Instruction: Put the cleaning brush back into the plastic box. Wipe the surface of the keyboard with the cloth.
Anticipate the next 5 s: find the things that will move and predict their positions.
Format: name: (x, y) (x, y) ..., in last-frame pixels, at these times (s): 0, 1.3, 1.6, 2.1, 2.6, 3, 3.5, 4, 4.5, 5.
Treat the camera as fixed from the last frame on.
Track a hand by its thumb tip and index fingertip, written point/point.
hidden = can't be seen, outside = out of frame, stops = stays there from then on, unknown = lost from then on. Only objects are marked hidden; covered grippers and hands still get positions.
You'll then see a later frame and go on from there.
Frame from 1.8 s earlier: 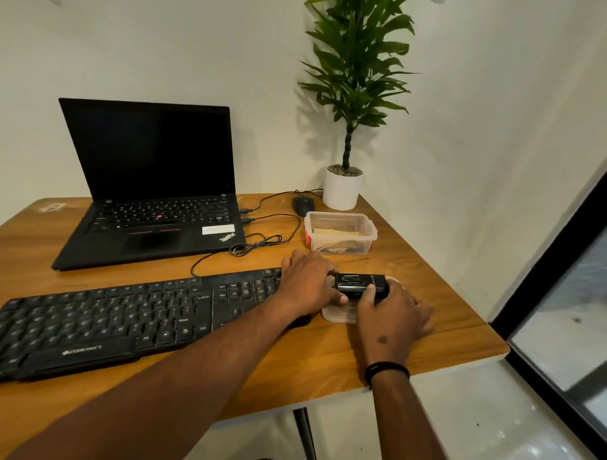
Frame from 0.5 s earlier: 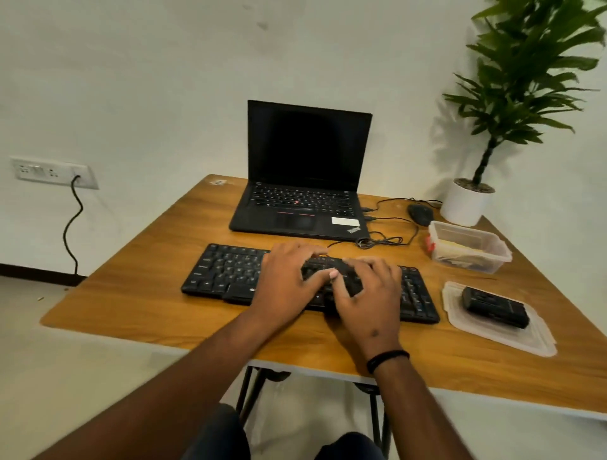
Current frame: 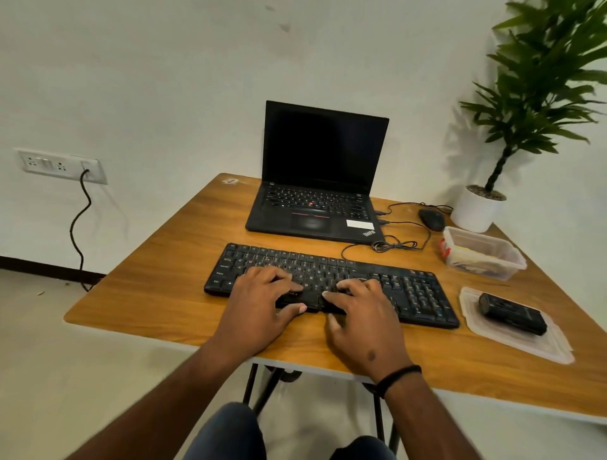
yellow cloth: (476, 258) hidden (464, 255) (426, 210) (297, 249) (277, 249) (239, 259) (240, 266) (274, 250) (263, 236)
left hand: (307, 305)/(300, 285) (307, 310)/(299, 288) (306, 311)/(298, 288) (309, 310)/(299, 287) (273, 281)/(245, 235) (265, 304)/(209, 222) (265, 304)/(208, 220) (268, 309)/(217, 221) stops
right hand: (327, 308)/(324, 284) (458, 246)/(472, 244) (452, 244)/(467, 242) (431, 200)/(442, 198) (292, 217)/(301, 225) (231, 233)/(235, 242) (241, 265)/(234, 267) (255, 269)/(246, 281) (255, 258)/(244, 256) (268, 234)/(265, 245)

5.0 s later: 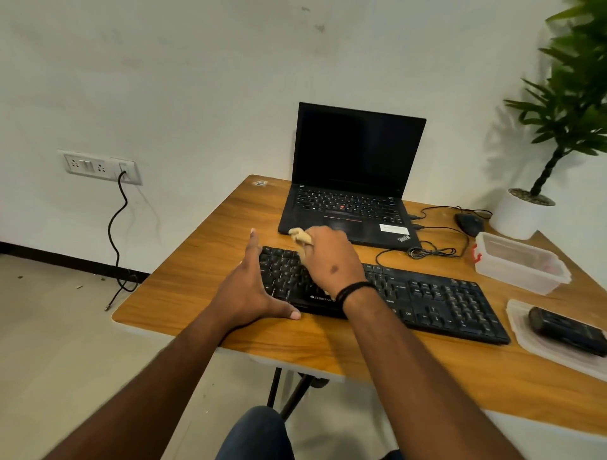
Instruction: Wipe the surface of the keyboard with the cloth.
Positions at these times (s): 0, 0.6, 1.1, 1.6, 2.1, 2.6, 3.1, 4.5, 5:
yellow cloth: (303, 241) (278, 289) (310, 262) (355, 254) (328, 275) (332, 265) (356, 275) (353, 287) (390, 275)
left hand: (303, 316)/(253, 227) (298, 315)/(252, 229) (304, 312)/(256, 229) (311, 318)/(262, 230) (312, 317)/(262, 230) (312, 317)/(264, 231) (314, 318)/(265, 231) (316, 314)/(266, 233) (348, 316)/(331, 268)
right hand: (306, 239)/(303, 250) (285, 295)/(278, 308) (298, 278)/(290, 272) (370, 227)/(367, 227) (310, 292)/(298, 280) (325, 264)/(322, 240) (364, 268)/(354, 267) (346, 291)/(340, 301) (366, 277)/(356, 269)

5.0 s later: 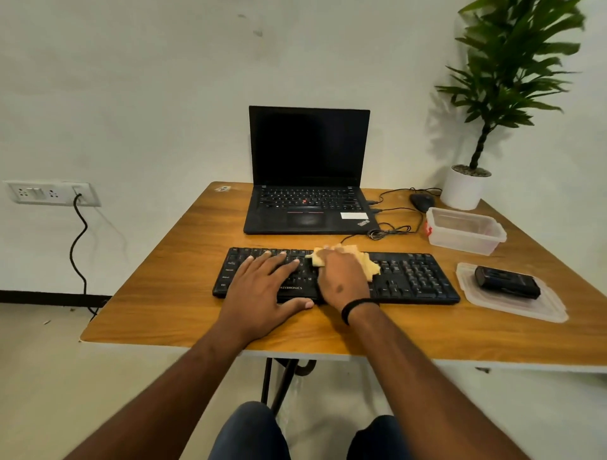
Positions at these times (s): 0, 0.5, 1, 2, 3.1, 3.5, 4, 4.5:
yellow cloth: (349, 257) (360, 230) (339, 277) (360, 247) (401, 281) (418, 291) (430, 307) (444, 263)
left hand: (313, 299)/(295, 258) (336, 306)/(316, 250) (341, 307)/(325, 258) (339, 311)/(332, 256) (340, 306)/(335, 255) (340, 307)/(335, 254) (350, 314)/(344, 262) (399, 321)/(378, 271)
right hand: (327, 262)/(318, 256) (363, 233)/(359, 232) (349, 287)/(340, 293) (368, 257)/(364, 252) (365, 291)/(363, 285) (380, 295)/(381, 277) (394, 320)/(395, 289) (453, 256)/(448, 245)

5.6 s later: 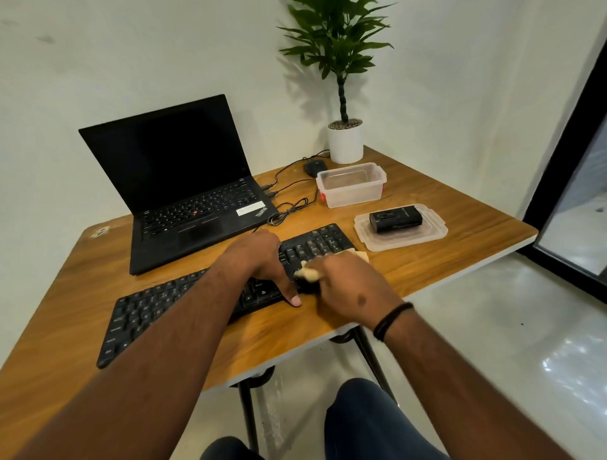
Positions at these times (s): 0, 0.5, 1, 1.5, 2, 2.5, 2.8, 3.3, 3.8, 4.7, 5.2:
yellow cloth: (315, 271) (330, 279) (327, 283) (326, 263) (369, 210) (306, 234) (340, 254) (360, 198) (320, 248) (347, 252) (298, 272)
left hand: (300, 303)/(278, 259) (296, 298)/(277, 259) (292, 289)/(278, 256) (301, 304)/(279, 260) (303, 304)/(278, 253) (303, 304)/(281, 260) (299, 300)/(278, 264) (300, 303)/(277, 250) (301, 305)/(280, 258) (300, 301)/(279, 245) (295, 299)/(284, 257)
right hand: (321, 276)/(307, 269) (306, 292)/(296, 267) (302, 295)/(293, 268) (325, 275)/(320, 255) (336, 206)/(332, 202) (317, 233)/(305, 229) (306, 272)/(306, 249) (368, 194)/(365, 185) (308, 267)/(293, 271) (361, 236)/(358, 222) (304, 277)/(300, 263)

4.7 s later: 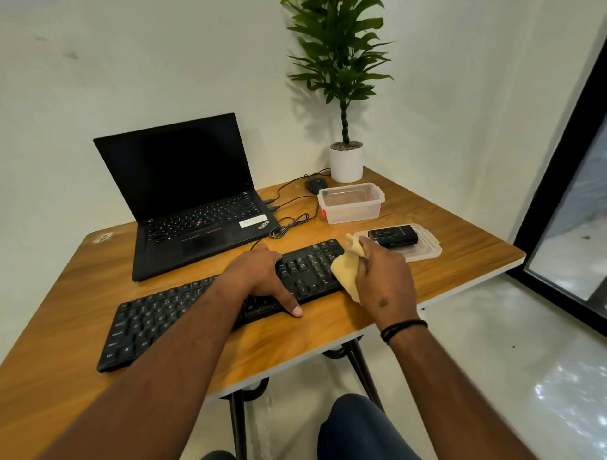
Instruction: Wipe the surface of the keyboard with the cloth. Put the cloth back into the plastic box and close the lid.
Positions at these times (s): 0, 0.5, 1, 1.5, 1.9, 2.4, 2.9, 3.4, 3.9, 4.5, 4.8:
black external keyboard: (249, 300) (249, 300) (249, 300) (249, 300) (249, 300) (249, 300) (249, 300) (249, 300) (249, 300) (233, 296) (228, 287)
yellow cloth: (348, 266) (302, 282) (283, 274) (302, 267) (337, 253) (392, 214) (391, 230) stops
left hand: (300, 312)/(280, 258) (295, 310)/(285, 269) (284, 269)/(296, 276) (299, 272)/(297, 257) (328, 230)/(322, 239) (382, 215)/(376, 215) (375, 223)/(361, 220) (358, 218)/(350, 204) (268, 254)/(263, 245) (214, 337)/(202, 320) (204, 327)/(195, 312)
right hand: (361, 252)/(358, 238) (306, 288)/(302, 275) (287, 313)/(277, 296) (327, 262)/(314, 267) (355, 243)/(358, 234) (411, 211)/(421, 193) (421, 222)/(422, 216) (422, 215)/(422, 211) (298, 245)/(298, 238) (248, 322)/(238, 308) (246, 302)/(234, 297)

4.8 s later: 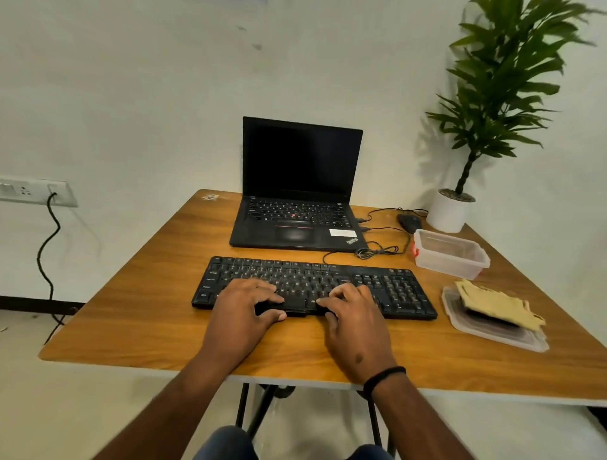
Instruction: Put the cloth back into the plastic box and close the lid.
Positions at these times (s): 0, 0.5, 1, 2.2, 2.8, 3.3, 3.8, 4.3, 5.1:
black external keyboard: (313, 285) (308, 267) (309, 267) (298, 267) stops
yellow cloth: (499, 305) (499, 305) (499, 305) (498, 303) (495, 292) (456, 238) (447, 248) (454, 248) (465, 248)
black rectangular cleaning brush: (491, 319) (491, 319) (491, 319) (491, 319) (491, 319) (491, 319) (491, 319) (491, 319) (487, 291)
left hand: (285, 313)/(282, 296) (278, 289)/(279, 274) (278, 287)/(278, 275) (471, 289)/(457, 302) (471, 286)/(467, 293) (438, 232)/(429, 239) (429, 244)/(435, 237) (440, 241)/(443, 246) (478, 301)/(484, 287)
right hand: (328, 308)/(318, 298) (326, 285)/(317, 277) (326, 285)/(317, 277) (519, 310)/(542, 311) (523, 296)/(524, 287) (473, 237)/(483, 236) (478, 245)/(467, 243) (455, 242)/(447, 247) (495, 304)/(485, 285)

